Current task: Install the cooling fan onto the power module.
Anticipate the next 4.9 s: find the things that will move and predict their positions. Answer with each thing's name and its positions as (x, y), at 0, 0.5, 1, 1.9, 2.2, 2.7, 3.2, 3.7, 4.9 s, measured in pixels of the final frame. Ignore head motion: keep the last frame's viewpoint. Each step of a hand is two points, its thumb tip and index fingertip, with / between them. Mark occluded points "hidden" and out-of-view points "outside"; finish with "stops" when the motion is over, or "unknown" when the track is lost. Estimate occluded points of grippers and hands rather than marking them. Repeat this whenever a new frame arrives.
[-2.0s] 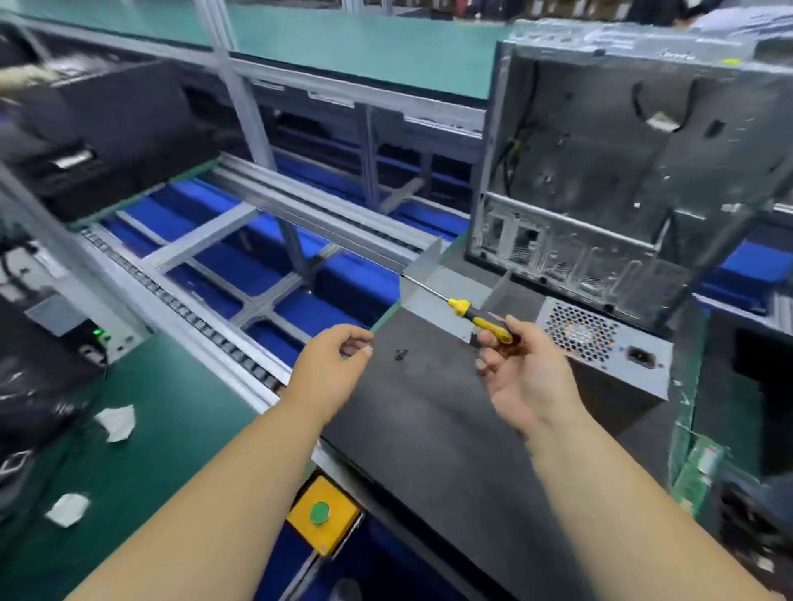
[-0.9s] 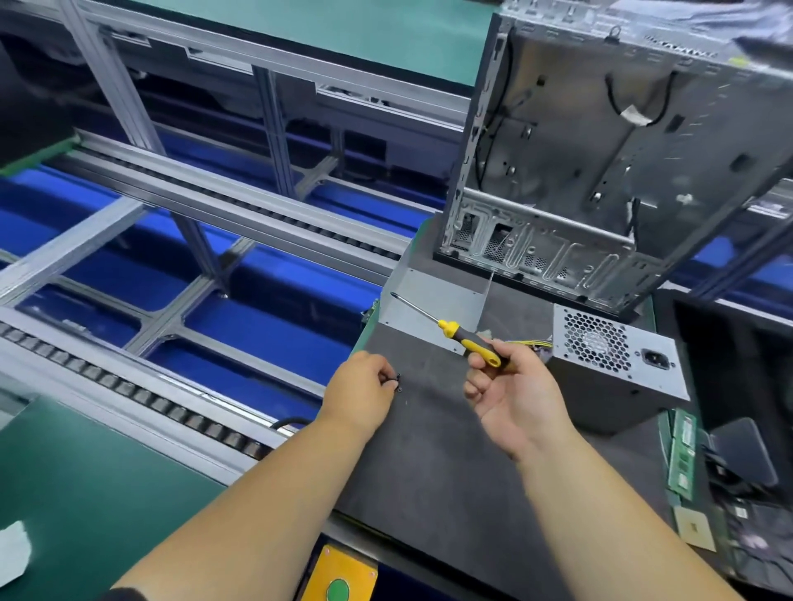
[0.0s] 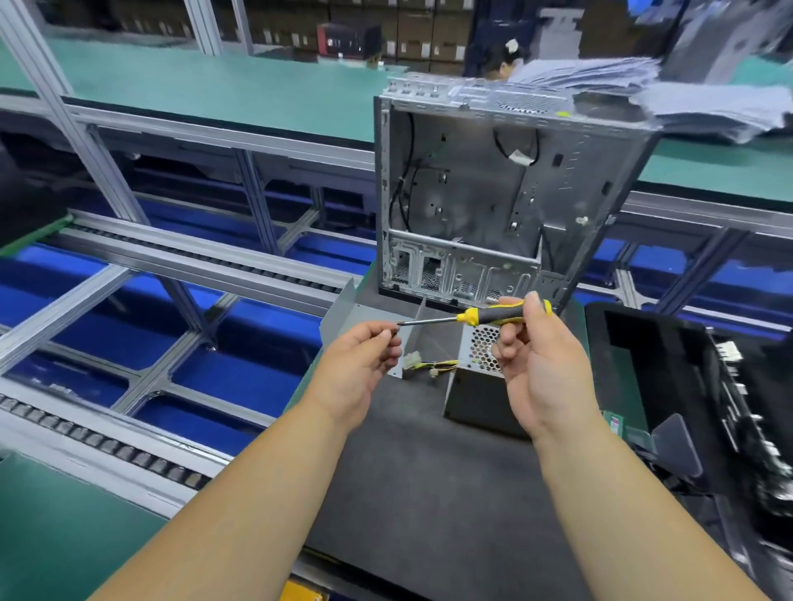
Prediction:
yellow and black screwdriver: (475, 317) (537, 328) (581, 334) (639, 322) (619, 311) (574, 327) (560, 328) (562, 324) (563, 333)
small black screw: (398, 325) (451, 336) (488, 339) (547, 344) (543, 339) (534, 370) stops
left hand: (387, 335)/(399, 329) (440, 334)/(456, 333) (474, 337)/(492, 338) (541, 350)/(547, 349) (544, 343)/(550, 327) (510, 368)/(533, 367) (522, 390)/(531, 376) (536, 386)/(530, 375) (530, 383)/(526, 377)
right hand: (525, 295)/(499, 301) (591, 305)/(562, 309) (640, 313)/(610, 317) (669, 316)/(678, 303) (645, 296)/(653, 295) (581, 312)/(592, 301) (573, 317)/(555, 276) (541, 314)/(586, 313) (548, 306)/(548, 285)

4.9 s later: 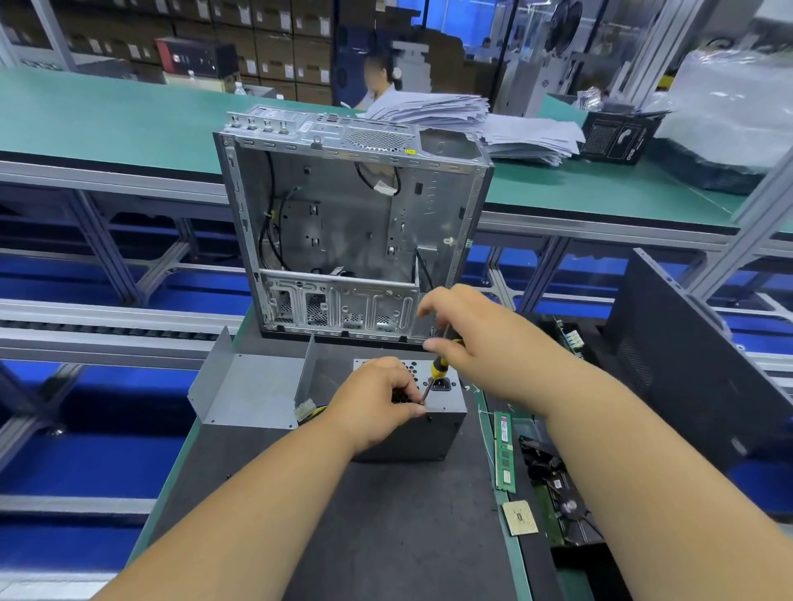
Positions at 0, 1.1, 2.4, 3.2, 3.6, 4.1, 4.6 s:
yellow and black screwdriver: (441, 363) (427, 350) (438, 360) (437, 365) (436, 360) (434, 373) (438, 362)
left hand: (424, 410)/(419, 406) (434, 363)/(439, 351) (366, 362)/(351, 392) (361, 369)/(347, 394) (360, 369)/(342, 388) stops
right hand: (424, 339)/(421, 318) (430, 338)/(425, 330) (431, 328)/(453, 326) (435, 315)/(456, 324) (447, 334)/(434, 332) (421, 309)/(455, 330) (464, 340)/(441, 339)

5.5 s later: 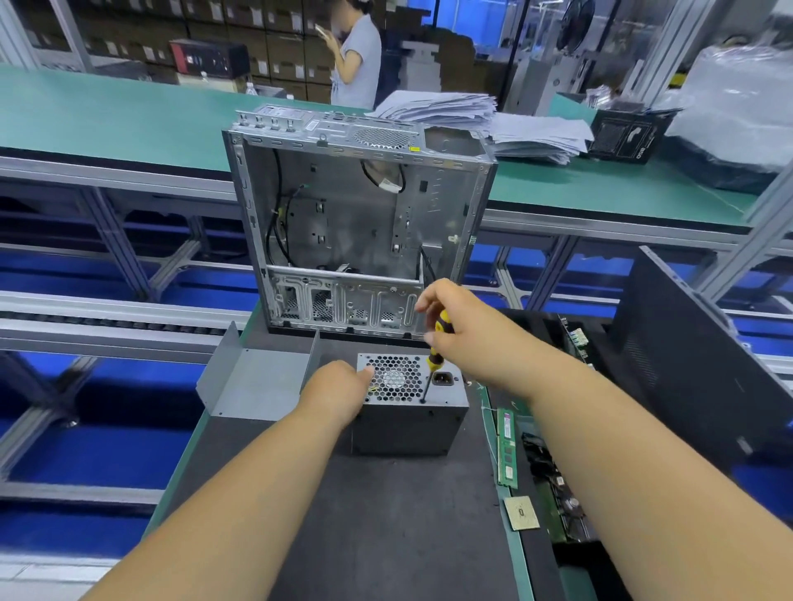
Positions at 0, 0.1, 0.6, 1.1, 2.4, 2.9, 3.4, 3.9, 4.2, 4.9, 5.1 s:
yellow and black screwdriver: (436, 356) (439, 358) (436, 360) (488, 336) (322, 388) (260, 403) (263, 410) (290, 400) (323, 381) (480, 368) (506, 378)
small black screw: hidden hidden hidden hidden hidden hidden hidden (241, 446) (270, 413) (390, 390) (413, 401)
left hand: (364, 366)/(354, 392) (363, 365)/(351, 392) (365, 367)/(341, 384) (419, 390)/(356, 362) (204, 477)/(219, 463) (231, 490)/(224, 478) (240, 482)/(234, 479) (238, 451)/(233, 456) (268, 425)/(272, 413) (380, 396)/(393, 389) (406, 402)/(418, 398)
right hand: (425, 326)/(417, 312) (432, 342)/(419, 313) (434, 350)/(426, 334) (497, 324)/(499, 313) (338, 367)/(349, 365) (268, 385)/(283, 381) (272, 393)/(282, 389) (299, 380)/(308, 377) (336, 361)/(346, 354) (499, 343)/(509, 342) (523, 354)/(531, 352)

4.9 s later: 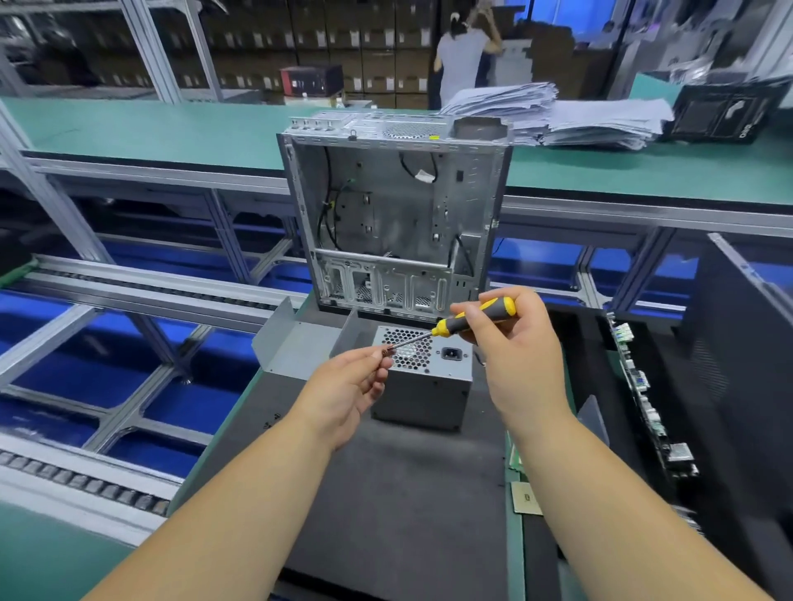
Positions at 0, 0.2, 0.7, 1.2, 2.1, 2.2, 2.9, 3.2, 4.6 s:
yellow and black screwdriver: (450, 326) (475, 337) (463, 330) (406, 317) (371, 312) (368, 312) (366, 315) (369, 309) (366, 308)
small black screw: (389, 351) (407, 361) (398, 357) (366, 352) (344, 347) (343, 347) (350, 349) stops
left hand: (379, 355)/(392, 350) (401, 362)/(412, 360) (390, 357)/(410, 350) (359, 355)/(363, 343) (380, 350)/(365, 356) stops
right hand: (469, 304)/(480, 304) (493, 316)/(503, 315) (482, 320)/(486, 300) (420, 301)/(415, 282) (379, 295)/(367, 279) (374, 297)/(362, 281) (359, 287)/(382, 289) (365, 279)/(372, 275) (365, 288)/(371, 280)

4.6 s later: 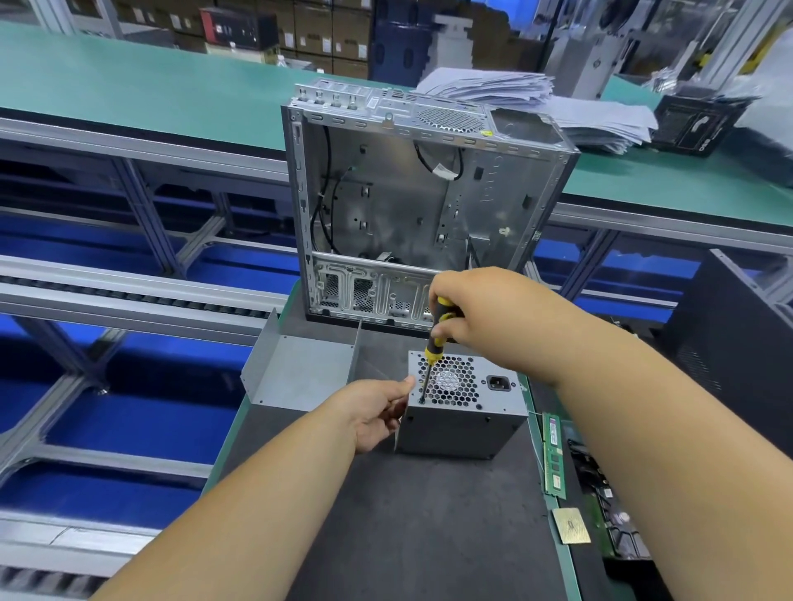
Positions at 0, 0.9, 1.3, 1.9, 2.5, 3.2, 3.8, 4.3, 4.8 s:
left hand: (418, 383)/(407, 392) (418, 382)/(410, 391) (418, 381)/(410, 390) (417, 382)/(409, 391) (418, 383)/(408, 392) (417, 382)/(408, 392) (417, 382)/(405, 392) (414, 373)/(407, 396) (407, 389)/(397, 405)
right hand: (432, 322)/(440, 313) (443, 328)/(424, 321) (427, 306)/(478, 319) (439, 329)/(420, 324) (433, 293)/(480, 322) (437, 334)/(416, 313) (418, 328)/(449, 329) (449, 349)/(433, 324) (442, 354)/(436, 332)

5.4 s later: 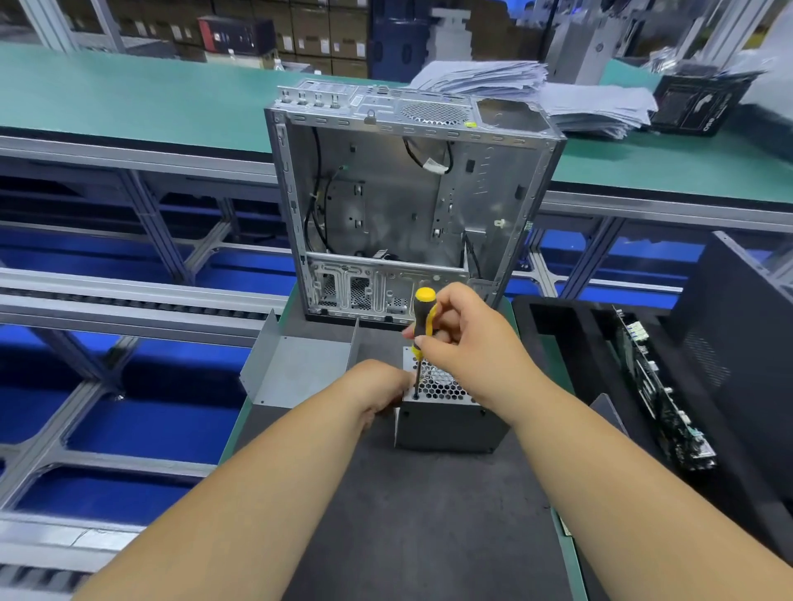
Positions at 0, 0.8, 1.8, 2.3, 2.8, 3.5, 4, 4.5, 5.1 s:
yellow and black screwdriver: (420, 343) (422, 340) (426, 346) (451, 325) (443, 305) (359, 347) (378, 336) (443, 294) (457, 287)
small black screw: hidden hidden hidden hidden hidden hidden hidden (386, 342) (407, 329)
left hand: (409, 384)/(398, 392) (415, 379)/(412, 389) (415, 376)/(415, 387) (414, 375)/(406, 390) (391, 376)/(382, 366) (273, 454)/(272, 456) (295, 433)/(290, 439) (386, 354)/(377, 346) (408, 338)/(407, 328)
right hand: (419, 343)/(426, 323) (426, 336)/(413, 321) (427, 345)/(416, 333) (446, 313)/(449, 303) (454, 300)/(449, 296) (368, 340)/(360, 338) (387, 330)/(379, 326) (456, 273)/(457, 261) (471, 266)/(469, 256)

